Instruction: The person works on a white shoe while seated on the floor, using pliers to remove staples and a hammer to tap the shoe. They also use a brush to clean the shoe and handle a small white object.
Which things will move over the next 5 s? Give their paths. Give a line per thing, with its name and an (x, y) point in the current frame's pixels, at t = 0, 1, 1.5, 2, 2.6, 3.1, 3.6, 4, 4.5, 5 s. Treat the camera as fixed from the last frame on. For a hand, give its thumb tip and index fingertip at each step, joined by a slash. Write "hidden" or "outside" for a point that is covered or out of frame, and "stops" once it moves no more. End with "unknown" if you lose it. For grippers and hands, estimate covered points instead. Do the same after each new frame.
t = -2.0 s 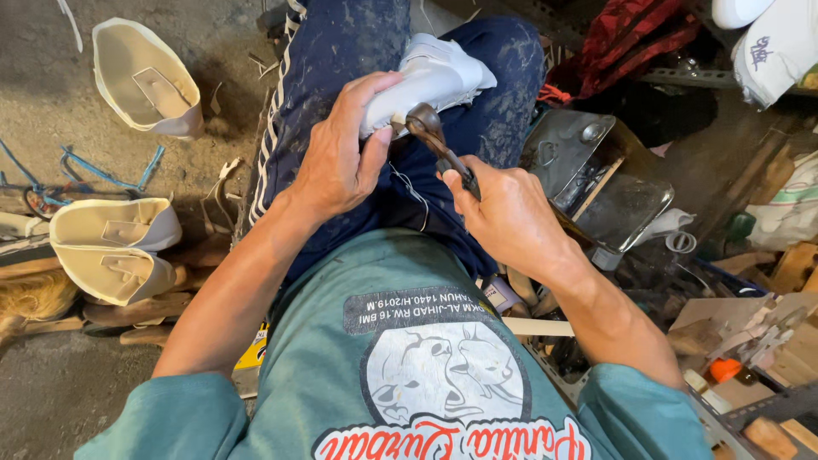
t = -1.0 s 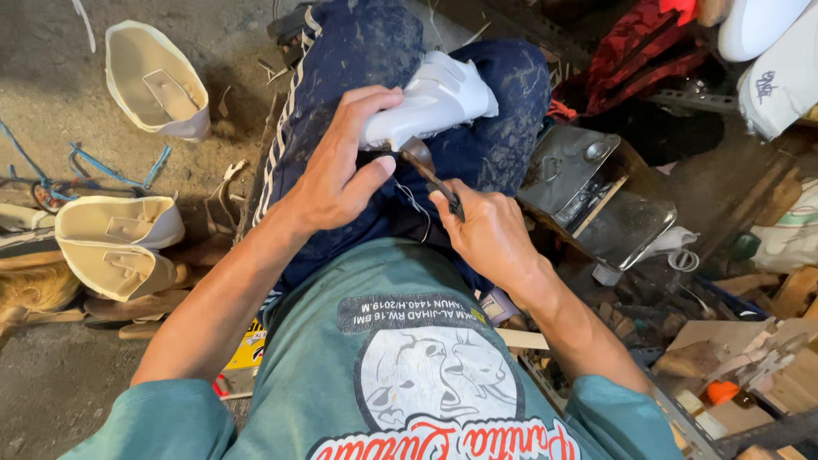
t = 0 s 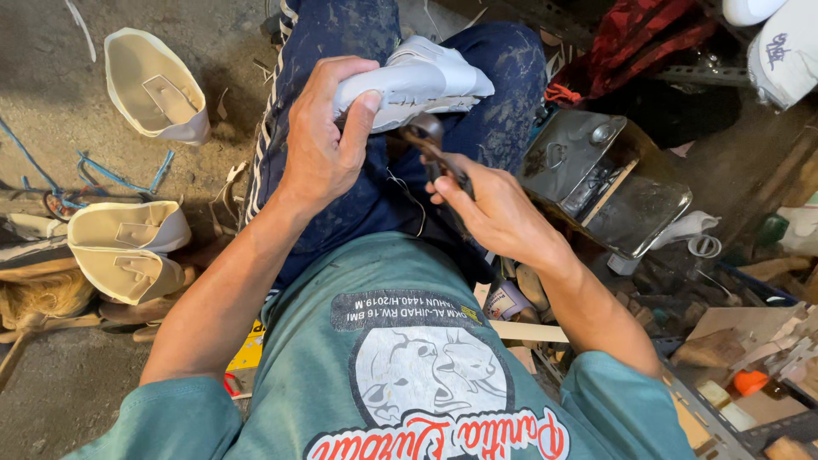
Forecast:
white shoe with velcro straps: (415, 83) (413, 83) (405, 85) (409, 84) (406, 86) (410, 88) (411, 85) (422, 105) (429, 100) (417, 88)
metal pincer pliers: (437, 160) (418, 160) (418, 156) (420, 150) (416, 159) (416, 167) (445, 227) (451, 231) stops
wooden-handled cobbler's hammer: hidden hidden hidden hidden hidden hidden hidden hidden (577, 85) (486, 120)
left hand: (370, 101)/(373, 75) (371, 112)/(374, 82) (367, 124)/(373, 92) (366, 114)/(372, 85) (382, 118)/(379, 90) (382, 124)/(380, 96) (387, 109)/(377, 81) (397, 144)/(396, 114) (406, 134)/(404, 101) (398, 135)/(393, 102)
right hand: (441, 185)/(430, 178) (423, 195)/(415, 177) (432, 183)/(443, 195) (428, 175)/(426, 174) (425, 185)/(439, 186) (414, 193)/(421, 210) (454, 243)/(457, 211) outside (564, 110)/(553, 97) (476, 150)/(475, 142)

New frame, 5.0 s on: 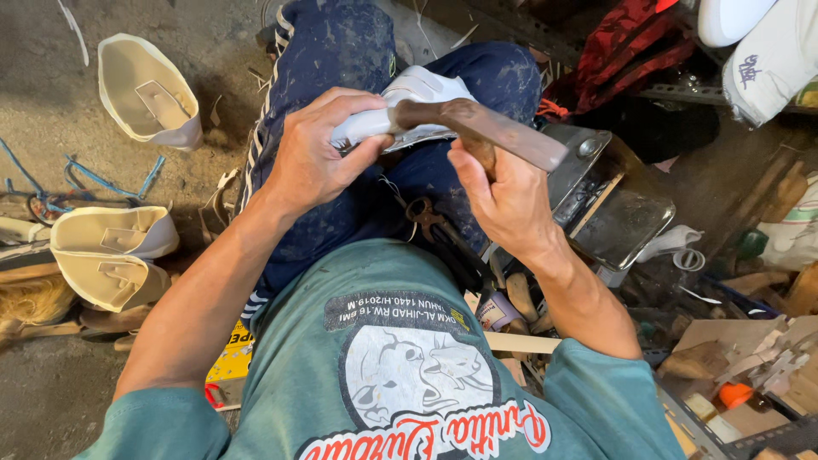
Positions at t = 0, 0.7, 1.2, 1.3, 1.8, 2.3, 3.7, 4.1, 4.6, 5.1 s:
white shoe with velcro straps: (409, 100) (401, 125) (402, 113) (398, 104) (391, 116) (387, 105) (372, 184) (362, 181) (356, 200) (352, 212)
wooden-handled cobbler's hammer: (476, 132) (464, 124) (490, 139) (450, 128) (448, 135) (404, 125) (485, 213) (452, 257) (659, 5) outside
left hand: (390, 145)/(386, 113) (383, 130)/(382, 104) (373, 113)/(377, 83) (371, 109)/(375, 79) (367, 130)/(372, 82) (370, 124)/(370, 77) (371, 67)/(344, 124) (345, 65)/(329, 124) (133, 125)/(242, 168) (115, 173)/(233, 197)
right hand: (466, 160)/(465, 152) (451, 151)/(452, 141) (463, 158)/(454, 154) (437, 154)/(437, 141) (436, 162)/(433, 148) (421, 154)/(425, 137) (470, 227)/(468, 209) (440, 262)/(442, 250) (638, 40)/(654, 36) outside

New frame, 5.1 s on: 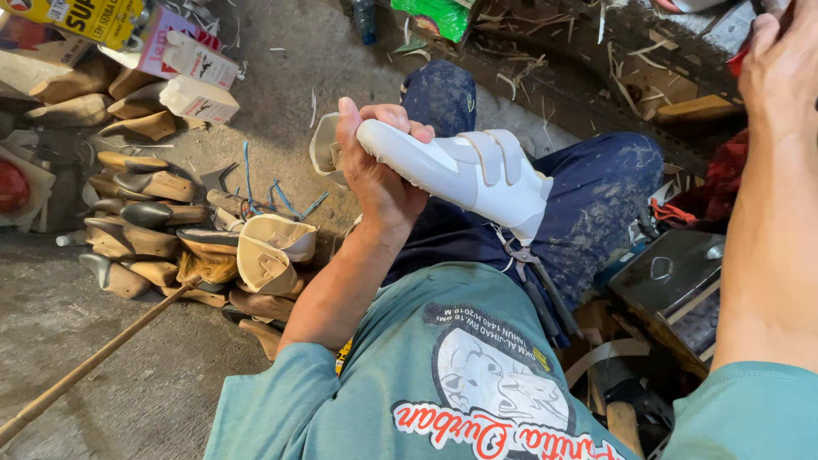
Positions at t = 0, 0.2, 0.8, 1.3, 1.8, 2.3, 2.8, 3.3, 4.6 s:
white shoe with velcro straps: (460, 172) (463, 167) (494, 183) (526, 129) (522, 130) (533, 129) (543, 127) (534, 125) (524, 153)
metal pincer pliers: (539, 281) (539, 281) (539, 281) (527, 287) (521, 209) (523, 184) (535, 192) (524, 185) (528, 261)
wooden-handled cobbler's hammer: (775, 10) (788, 44) hidden hidden hidden hidden hidden hidden hidden
left hand: (344, 114)/(394, 139) (351, 110)/(400, 134) (453, 176)/(460, 130) (491, 154)/(474, 113) (475, 120)/(494, 104) (488, 135)/(504, 113) (506, 139)/(519, 115) (502, 130)/(514, 111) (496, 135)/(490, 120)
right hand: (770, 20)/(785, 1) (679, 81)/(701, 50) (568, 192)/(529, 183) (548, 303)/(548, 293) (516, 239)/(504, 239) (528, 221)/(505, 216) (541, 222)/(536, 219) (525, 207)/(520, 197) unknown

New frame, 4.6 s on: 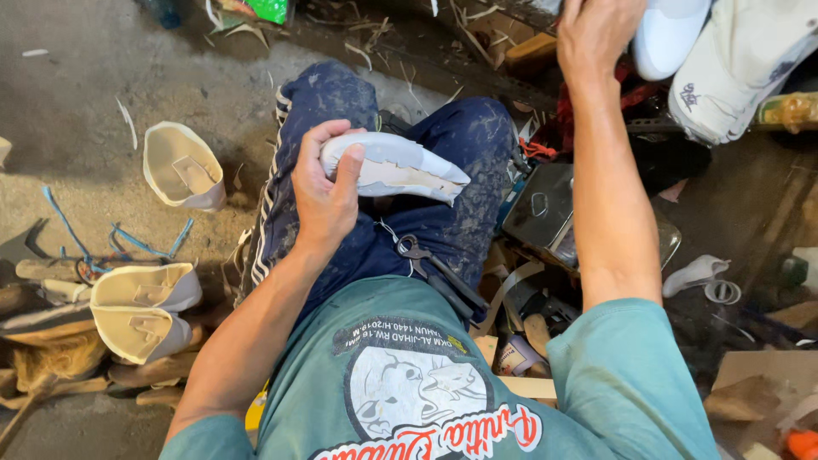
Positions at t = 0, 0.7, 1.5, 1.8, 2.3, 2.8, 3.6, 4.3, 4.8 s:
white shoe with velcro straps: (394, 166) (389, 162) (379, 170) (382, 164) (384, 164) (386, 170) (367, 187) (408, 148) (404, 148)
wooden-handled cobbler's hammer: hidden (550, 226) (392, 149) (428, 153) (509, 200) (490, 173) (538, 204) (564, 190) (543, 164)
left hand: (358, 156)/(346, 136) (380, 173)/(352, 128) (376, 177)/(346, 134) (371, 176)/(341, 132) (334, 152)/(333, 132) (338, 157)/(332, 135) (398, 217)/(380, 161) (415, 188)/(392, 147) (417, 196)/(396, 152)

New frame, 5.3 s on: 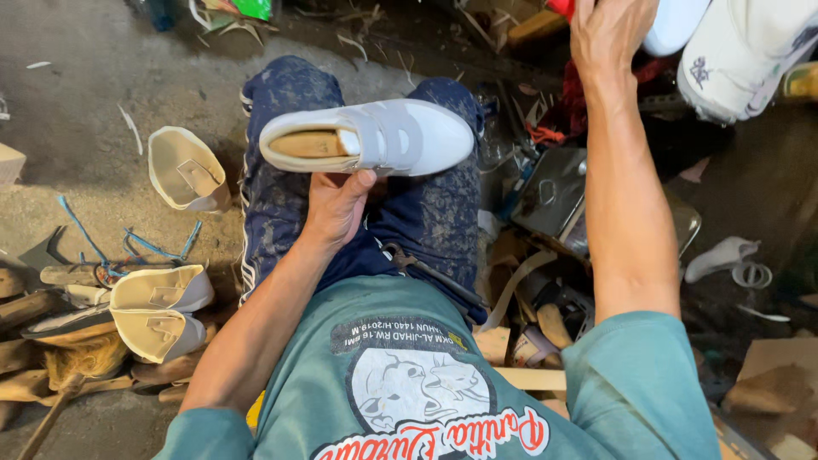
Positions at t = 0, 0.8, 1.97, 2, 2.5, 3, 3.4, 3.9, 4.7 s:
white shoe with velcro straps: (368, 138) (347, 145) (348, 137) (350, 137) (355, 149) (361, 148) (364, 147) (369, 145) (368, 142)
wooden-handled cobbler's hammer: (547, 125) (593, 55) stops
left hand: (374, 180)/(363, 151) (290, 134)/(365, 124) (297, 125)/(368, 122) (297, 124)/(369, 122) (315, 128)/(383, 119) (314, 123)/(388, 117) (328, 128)/(390, 117) (344, 136)/(383, 131) (335, 128)/(391, 124)
right hand: outside (415, 121)/(414, 108) (403, 179)/(404, 151) (402, 187)/(404, 158) (397, 211)/(391, 189) (418, 181)/(417, 159) (410, 164)/(405, 140) (400, 167)/(395, 140) (429, 155)/(429, 130)

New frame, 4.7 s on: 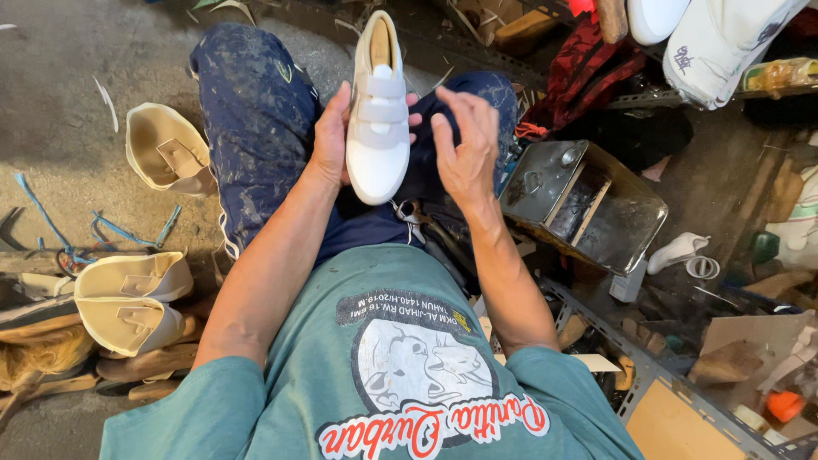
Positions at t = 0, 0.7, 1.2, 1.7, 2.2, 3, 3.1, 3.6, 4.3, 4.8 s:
white shoe with velcro straps: (378, 110) (360, 98) (363, 100) (357, 97) (359, 97) (370, 96) (378, 99) (399, 138) (407, 136) (426, 124)
metal pincer pliers: (432, 235) (432, 235) (432, 235) (432, 235) (432, 235) (433, 232) (435, 232) (462, 206) (472, 181) (470, 145)
left hand: (348, 93)/(401, 95) (305, 82)/(381, 80) (309, 80)/(378, 82) (316, 80)/(376, 80) (316, 81)/(376, 83) (332, 82)/(392, 77) (354, 89)/(387, 79) (405, 144)/(386, 90) (403, 105)/(392, 99) (417, 122)/(424, 90)
right hand: (443, 120)/(444, 95) (463, 113)/(475, 86) (464, 111)/(474, 86) (464, 111)/(474, 85) (463, 114)/(474, 87) (446, 244)/(457, 236) (450, 252)/(457, 239) (457, 232)/(439, 218) (464, 203)/(452, 199) (489, 175)/(463, 172)

